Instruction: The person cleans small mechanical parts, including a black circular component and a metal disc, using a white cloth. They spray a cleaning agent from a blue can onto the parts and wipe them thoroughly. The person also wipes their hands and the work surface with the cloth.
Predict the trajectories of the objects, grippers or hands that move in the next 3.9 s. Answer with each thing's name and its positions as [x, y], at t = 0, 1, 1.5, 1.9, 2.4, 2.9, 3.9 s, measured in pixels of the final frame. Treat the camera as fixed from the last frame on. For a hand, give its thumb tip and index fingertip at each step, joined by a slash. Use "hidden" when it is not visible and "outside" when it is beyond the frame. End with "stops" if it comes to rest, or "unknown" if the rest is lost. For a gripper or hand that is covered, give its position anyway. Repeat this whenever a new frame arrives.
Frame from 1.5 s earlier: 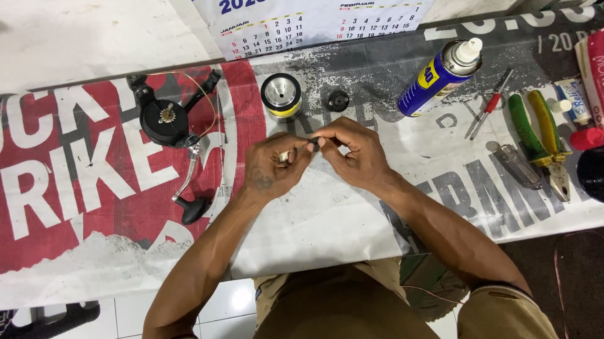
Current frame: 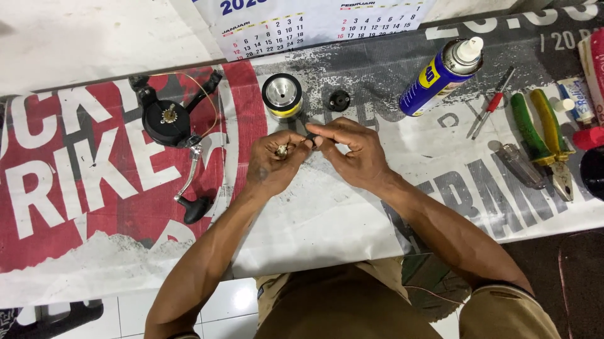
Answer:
small black washer: [311, 137] [305, 127] [309, 140] [308, 140] [309, 138] [310, 139] [314, 134]
small stained tissue wad: [281, 150] [327, 121] [321, 140] [329, 127] [322, 139] [339, 124] [340, 132]
left hand: [313, 148]/[311, 144] [302, 135]/[304, 135] [306, 144]/[305, 149] [300, 141]/[295, 149] [309, 151]/[305, 157] [301, 141]/[299, 148] [312, 141]/[306, 135]
right hand: [320, 137]/[310, 121] [337, 125]/[338, 118] [314, 146]/[314, 134] [329, 124]/[319, 110] [316, 143]/[311, 131] [331, 126]/[333, 110] [320, 130]/[320, 124]

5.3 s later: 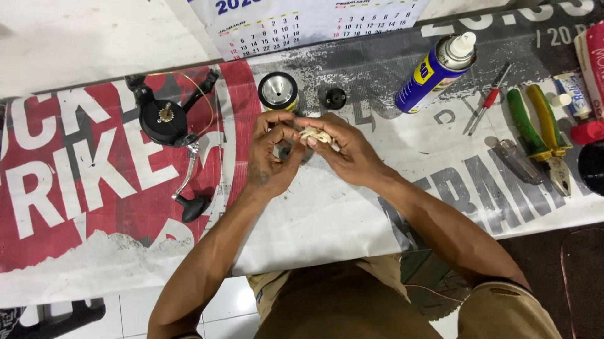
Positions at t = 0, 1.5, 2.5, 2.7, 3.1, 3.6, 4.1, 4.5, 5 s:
small black washer: [300, 137] [310, 130] [309, 139] [308, 133] [308, 132] [309, 131] [308, 135] stops
small stained tissue wad: [315, 136] [325, 130] [332, 123] [339, 127] [327, 136] [311, 127] [314, 142] [305, 140] [306, 144]
left hand: [300, 137]/[301, 141] [308, 141]/[306, 123] [303, 145]/[308, 129] [303, 138]/[287, 102] [310, 145]/[288, 104] [303, 137]/[287, 107] [319, 151]/[311, 122] [312, 140]/[304, 116] [309, 146]/[313, 125]
right hand: [310, 138]/[298, 118] [314, 131]/[308, 136] [329, 117]/[320, 95] [330, 124]/[324, 99] [314, 132]/[309, 131] [310, 137]/[296, 114] [315, 131]/[312, 148] [316, 127]/[296, 132] [306, 137]/[304, 144]

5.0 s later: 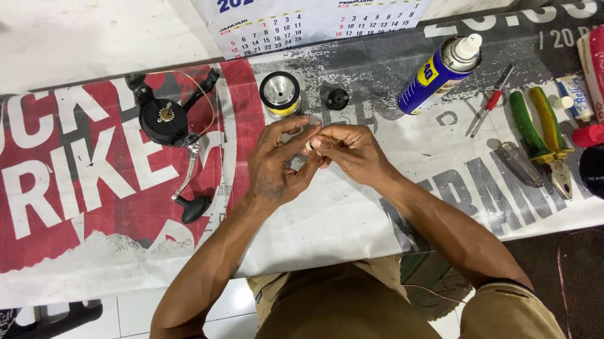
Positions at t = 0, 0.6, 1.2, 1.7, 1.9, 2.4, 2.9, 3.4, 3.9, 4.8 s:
small black washer: [311, 137] [310, 135] [307, 134] [310, 134] [311, 136] [312, 135] [314, 135] [316, 134] [323, 129] [330, 123]
small stained tissue wad: [311, 145] [311, 138] [319, 132] [321, 132] [325, 136] [344, 127] [322, 123] [317, 131] [312, 139] [313, 146]
left hand: [314, 147]/[318, 127] [300, 136]/[304, 124] [300, 140]/[306, 130] [311, 137]/[300, 115] [309, 139]/[301, 115] [298, 133]/[300, 119] [308, 137]/[303, 129] [317, 147]/[304, 132] [316, 144]/[309, 116] [323, 152]/[322, 136]
right hand: [311, 139]/[308, 146] [317, 140]/[310, 124] [315, 142]/[321, 123] [313, 144]/[307, 117] [313, 140]/[309, 124] [326, 120]/[322, 114] [325, 126]/[312, 110] [313, 135]/[310, 125] [322, 125]/[325, 117] [330, 124]/[332, 112]

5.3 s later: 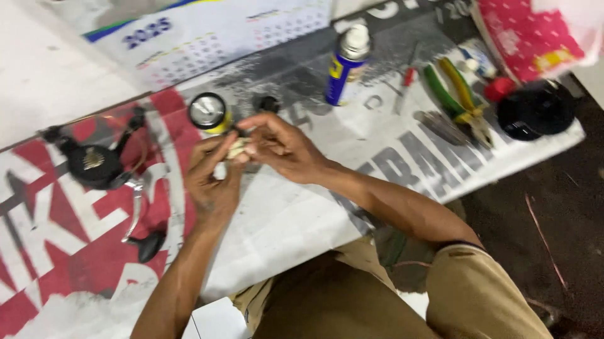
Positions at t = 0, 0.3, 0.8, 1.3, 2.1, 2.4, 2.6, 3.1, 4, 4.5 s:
small black washer: [251, 135] [255, 132] [251, 146] [233, 157] hidden hidden hidden hidden hidden [221, 161]
small stained tissue wad: [238, 148] [269, 144] [462, 54] [461, 46] stops
white tissue sheet: hidden hidden hidden hidden [237, 160] [243, 166] [243, 166] [241, 159] [238, 170] [238, 177]
left hand: [243, 153]/[230, 133] [274, 152]/[255, 129] [270, 165]/[261, 143] [232, 163]/[231, 154] [213, 173]/[199, 143] [249, 182]/[223, 151] [240, 175]/[220, 151] [232, 174]/[212, 152] [218, 177]/[221, 173] [231, 171]/[211, 160]
right hand: [250, 148]/[243, 124] [276, 157]/[274, 132] [492, 32]/[494, 39] unknown

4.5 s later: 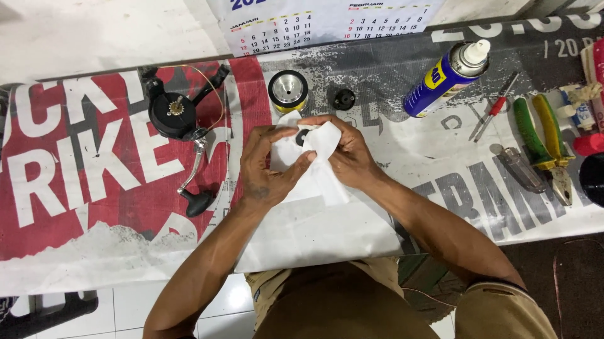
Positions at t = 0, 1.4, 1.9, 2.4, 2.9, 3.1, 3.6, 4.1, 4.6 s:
small black washer: [302, 137] hidden [299, 139] [280, 125] [296, 151] stops
white tissue sheet: [312, 158] [307, 153] [313, 150] [395, 96] [368, 111] stops
left hand: [310, 150]/[296, 133] [290, 143]/[299, 158] [296, 142]/[298, 148] [279, 130]/[276, 128] [294, 146]/[296, 143] [293, 151]/[296, 146] [299, 167]/[297, 137] [298, 160]/[298, 142] [318, 150]/[321, 133]
right hand: [303, 149]/[303, 121] [308, 149]/[300, 133] [321, 134]/[309, 116] [409, 70]/[414, 50] [381, 84]/[382, 72] [378, 87]/[380, 74] [381, 87]/[383, 72] [386, 82]/[385, 71] [386, 85]/[386, 73]

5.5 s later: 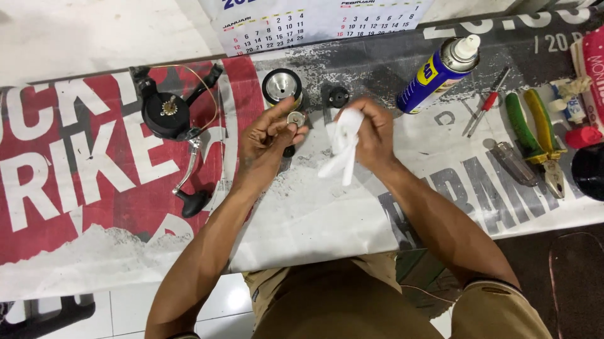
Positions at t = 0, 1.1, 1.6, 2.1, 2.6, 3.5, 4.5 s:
white tissue sheet: [343, 144] [339, 177] stops
silver metal disc: [295, 120] [306, 121] [303, 122] [306, 125] [305, 128] [312, 129] [318, 130]
blue WD-40 spray can: [435, 75] [435, 75] [334, 136] [335, 134] [441, 87] [451, 83] [451, 83]
left hand: [295, 126]/[295, 102] [304, 132]/[302, 106] [301, 127]/[299, 103] [304, 129]/[303, 105] [305, 131]/[306, 115] [313, 132]/[309, 113] [315, 136]/[315, 114]
right hand: [354, 113]/[343, 119] [417, 71]/[471, 23] [335, 149]/[308, 114] [336, 149]/[309, 111] [432, 69]/[468, 35] [335, 146]/[335, 120] [322, 126]/[322, 118]

